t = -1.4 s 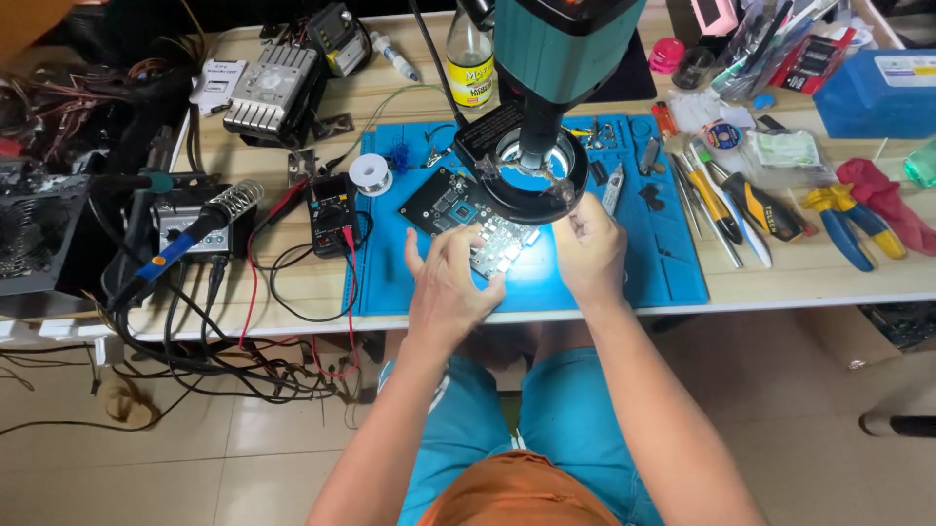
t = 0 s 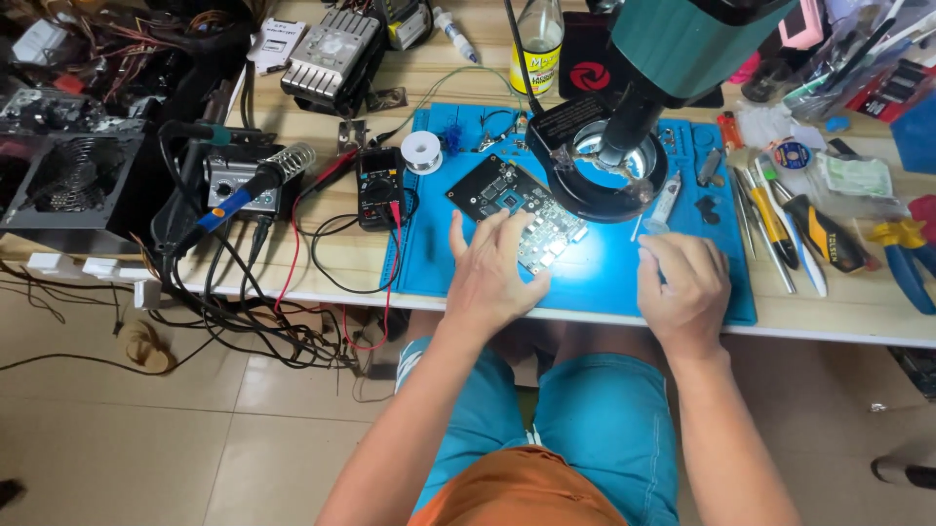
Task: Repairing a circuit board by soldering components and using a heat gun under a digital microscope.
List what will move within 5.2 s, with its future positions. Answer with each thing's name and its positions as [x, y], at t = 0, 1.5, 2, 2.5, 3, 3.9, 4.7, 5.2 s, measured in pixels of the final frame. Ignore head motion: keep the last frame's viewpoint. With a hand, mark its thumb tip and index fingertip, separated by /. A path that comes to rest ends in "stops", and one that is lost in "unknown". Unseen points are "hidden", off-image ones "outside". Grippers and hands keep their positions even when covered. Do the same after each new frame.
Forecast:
clear flux syringe: [665, 203] [665, 203] [665, 203] [665, 203] [665, 203] [629, 264] [621, 253] [617, 253]
left hand: [544, 274]/[528, 220] [241, 302]/[208, 280] [475, 351]/[476, 342] [525, 285]/[529, 280] [560, 273]/[535, 238] [584, 296]/[592, 259] [545, 265]/[518, 223] [545, 265]/[518, 222]
right hand: [650, 245]/[639, 237] [667, 255]/[655, 253] [844, 239]/[851, 222] [750, 273]/[753, 261] [650, 239]/[658, 213] [677, 268]/[643, 253] [673, 263]/[643, 246] [670, 262]/[640, 247]

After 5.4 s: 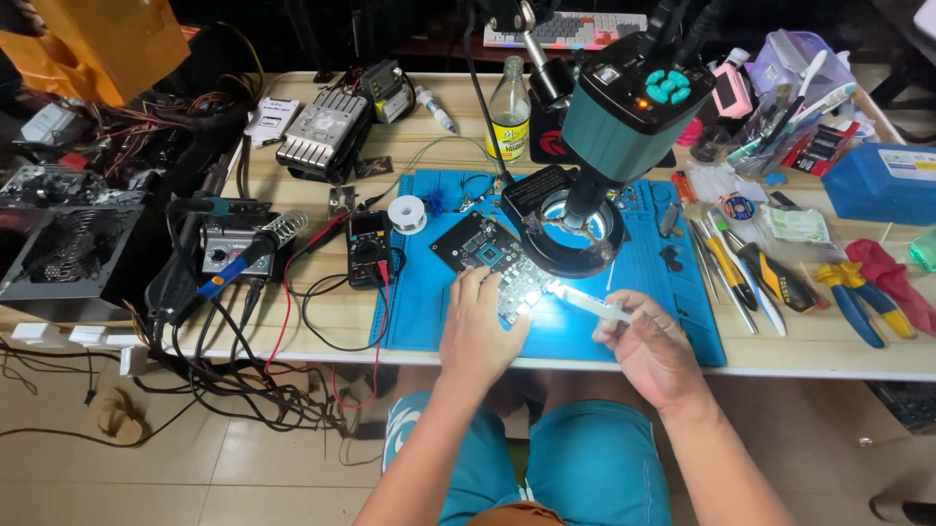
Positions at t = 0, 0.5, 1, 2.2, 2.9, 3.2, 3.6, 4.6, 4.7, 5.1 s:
clear flux syringe: [589, 302] [589, 304] [589, 304] [588, 308] [587, 308] [588, 308] [587, 308] [588, 310] [588, 308] [622, 297]
right hand: [638, 312]/[610, 298] [638, 312]/[609, 297] [638, 312]/[609, 298] [632, 311]/[605, 297] [631, 310]/[606, 297] [631, 312]/[606, 298] [631, 313]/[606, 299] [630, 313]/[607, 299] [632, 313]/[608, 299] [660, 321]/[643, 293]

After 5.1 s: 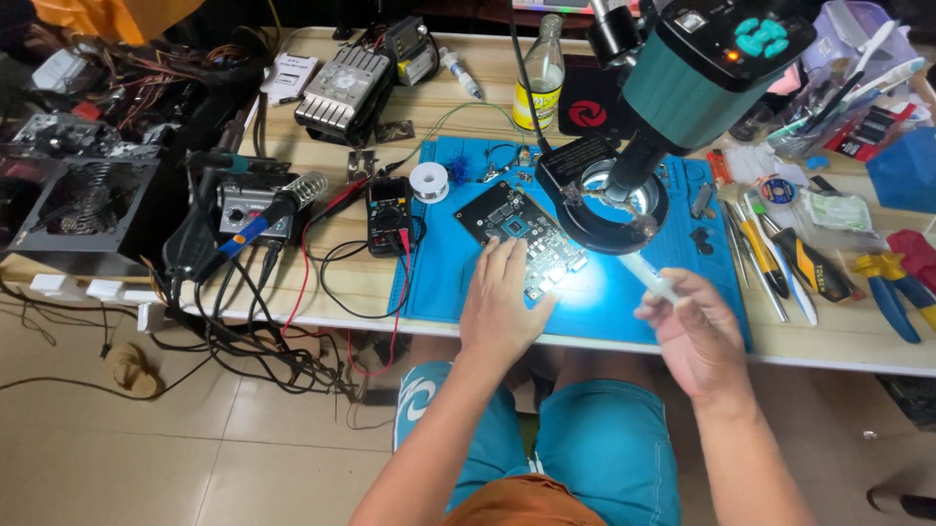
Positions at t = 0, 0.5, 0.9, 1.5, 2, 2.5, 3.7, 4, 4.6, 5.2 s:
clear flux syringe: [648, 276] [705, 239] stops
blue-handled soldering iron: [254, 228] [254, 228] [239, 228] [489, 395] [645, 349] [661, 342] [652, 327] [655, 325] [650, 329] [647, 331]
left hand: [549, 296]/[522, 247] [198, 367]/[177, 345] [226, 243]/[209, 230] [480, 492]/[480, 466] [668, 475]/[655, 391] [548, 301]/[514, 243] [521, 238]/[462, 191] [521, 241]/[469, 196] [565, 315]/[516, 231] [557, 304]/[518, 231]
right hand: [687, 302]/[669, 272] [700, 268]/[723, 237] [628, 345]/[629, 330] [500, 437]/[527, 409] [642, 367]/[650, 348] [640, 322]/[657, 296] [617, 303]/[621, 297] [615, 302]/[620, 294] [612, 304]/[615, 298] [607, 304]/[610, 299]

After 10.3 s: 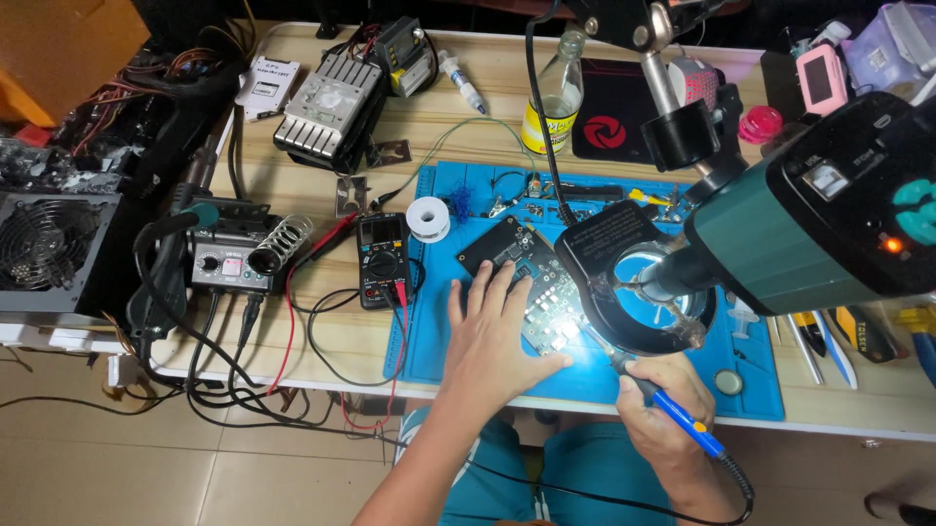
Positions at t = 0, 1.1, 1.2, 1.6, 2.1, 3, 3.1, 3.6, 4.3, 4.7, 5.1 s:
blue-handled soldering iron: [668, 405] [668, 405] [668, 404] [668, 404] [669, 405] [688, 405] [690, 402] [694, 406] [809, 416] stops
left hand: [571, 359]/[527, 279] [571, 357]/[527, 279] [572, 358]/[527, 280] [571, 358]/[526, 280] [571, 358]/[527, 280] [561, 352]/[540, 290] [546, 366]/[535, 329] [112, 433]/[109, 430] [646, 342]/[654, 335] [699, 278]/[709, 267] [698, 272]/[699, 274]
right hand: [627, 376]/[630, 367] [625, 375]/[630, 366] [625, 374]/[630, 367] [625, 375]/[630, 368] [627, 377]/[630, 367] [648, 367]/[659, 361] [651, 366]/[663, 359] [656, 370]/[668, 361] [793, 372]/[798, 361] [796, 383]/[801, 367] [798, 381]/[805, 363]

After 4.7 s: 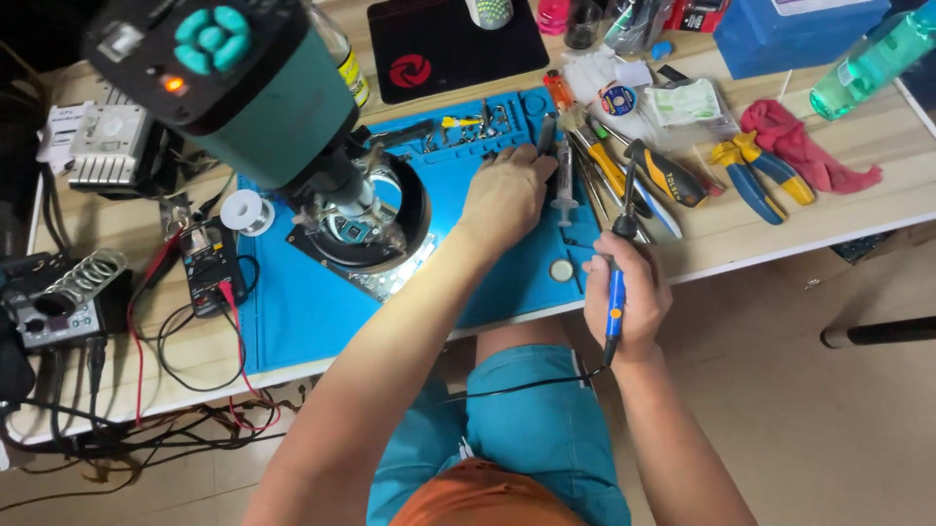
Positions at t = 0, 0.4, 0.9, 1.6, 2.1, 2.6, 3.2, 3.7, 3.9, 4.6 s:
black heat gun: [7, 351] [7, 351] [7, 351] [7, 351] [7, 351] [7, 351] [7, 351] [7, 351] [7, 351] outside
left hand: [542, 185]/[549, 171] [530, 179]/[535, 181] [544, 222]/[532, 217] [499, 270]/[517, 257] [522, 265]/[525, 260] [408, 264]/[403, 210] [389, 256]/[397, 214] [350, 306]/[352, 258] [55, 434]/[110, 432] [9, 335]/outside

